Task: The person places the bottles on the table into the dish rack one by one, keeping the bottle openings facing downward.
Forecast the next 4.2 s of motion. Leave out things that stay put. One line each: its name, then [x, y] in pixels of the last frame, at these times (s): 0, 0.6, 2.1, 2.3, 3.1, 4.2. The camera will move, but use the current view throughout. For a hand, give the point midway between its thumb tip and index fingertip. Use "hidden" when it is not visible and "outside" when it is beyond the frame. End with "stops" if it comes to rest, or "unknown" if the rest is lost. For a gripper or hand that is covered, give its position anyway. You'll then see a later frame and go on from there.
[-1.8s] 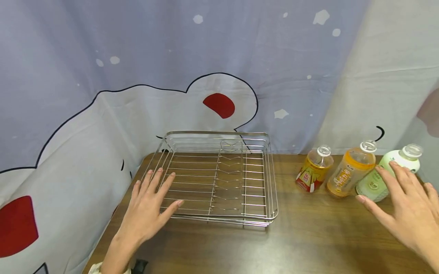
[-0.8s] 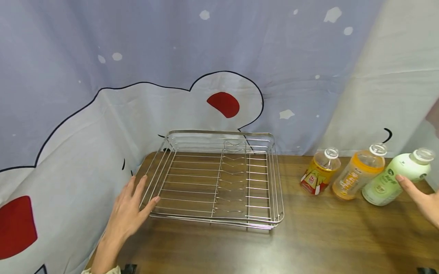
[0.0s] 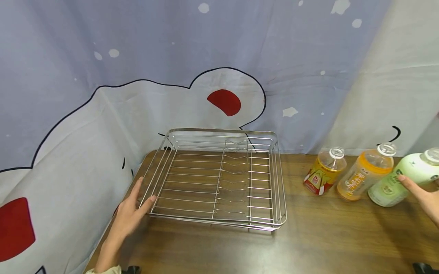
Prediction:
pale green plastic bottle: [405, 178] [405, 178] [420, 181] [427, 183] hidden [375, 173]
left hand: [147, 184] [145, 186] [144, 186] [144, 186] [144, 186] [137, 180]
right hand: [414, 162] [402, 171] [405, 182] [413, 182] unknown

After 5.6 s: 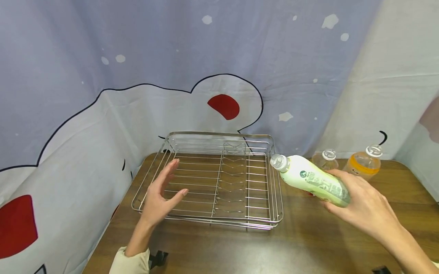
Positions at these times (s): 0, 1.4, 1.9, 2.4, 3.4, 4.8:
pale green plastic bottle: [312, 180] [280, 189] [275, 193] [272, 195] [270, 196] [272, 192]
left hand: [181, 176] [217, 178] [231, 184] [243, 192] [243, 197] [238, 194]
right hand: [320, 187] [293, 190] [289, 194] [286, 195] [283, 196] [296, 188]

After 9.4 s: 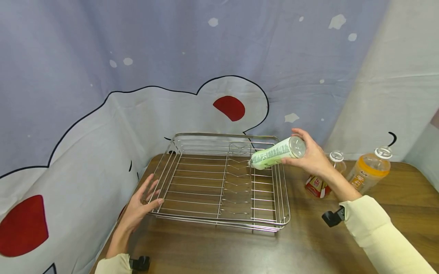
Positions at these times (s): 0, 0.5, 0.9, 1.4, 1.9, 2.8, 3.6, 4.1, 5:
tall clear bottle with orange bands: [367, 174] [367, 174] [367, 174] [367, 174] [367, 174] [367, 174] [367, 175] [377, 172] [413, 156]
right hand: [284, 144] [291, 142] [335, 123] [407, 135] [396, 174] [358, 183] [346, 184] [354, 184] [378, 167]

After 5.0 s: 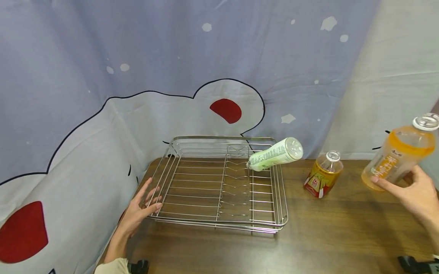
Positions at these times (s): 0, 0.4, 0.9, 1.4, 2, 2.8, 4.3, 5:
tall clear bottle with orange bands: [400, 155] [397, 149] [384, 150] [363, 154] [332, 164] [308, 171] [287, 180] [279, 184]
left hand: [155, 189] [155, 189] [154, 188] [155, 188] [154, 188] [155, 183] [218, 184] [242, 189]
right hand: [375, 166] [376, 162] [375, 166] [362, 167] [339, 174] [322, 177] [303, 180] [297, 182]

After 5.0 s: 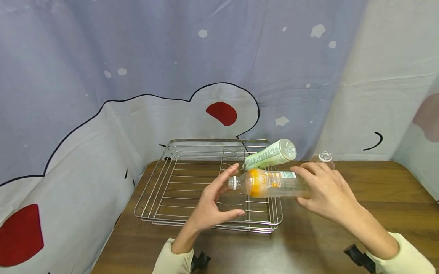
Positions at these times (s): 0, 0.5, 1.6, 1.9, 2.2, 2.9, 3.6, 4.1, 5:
tall clear bottle with orange bands: [274, 183] [270, 189] [273, 188] [273, 187] [275, 189] [275, 192] [289, 178] [300, 169] [289, 173]
left hand: [238, 189] [245, 190] [238, 192] [237, 191] [238, 192] [238, 194] [214, 182] [161, 177] [148, 186]
right hand: [291, 181] [288, 185] [299, 185] [315, 183] [309, 186] [305, 186] [320, 176] [329, 167] [304, 166]

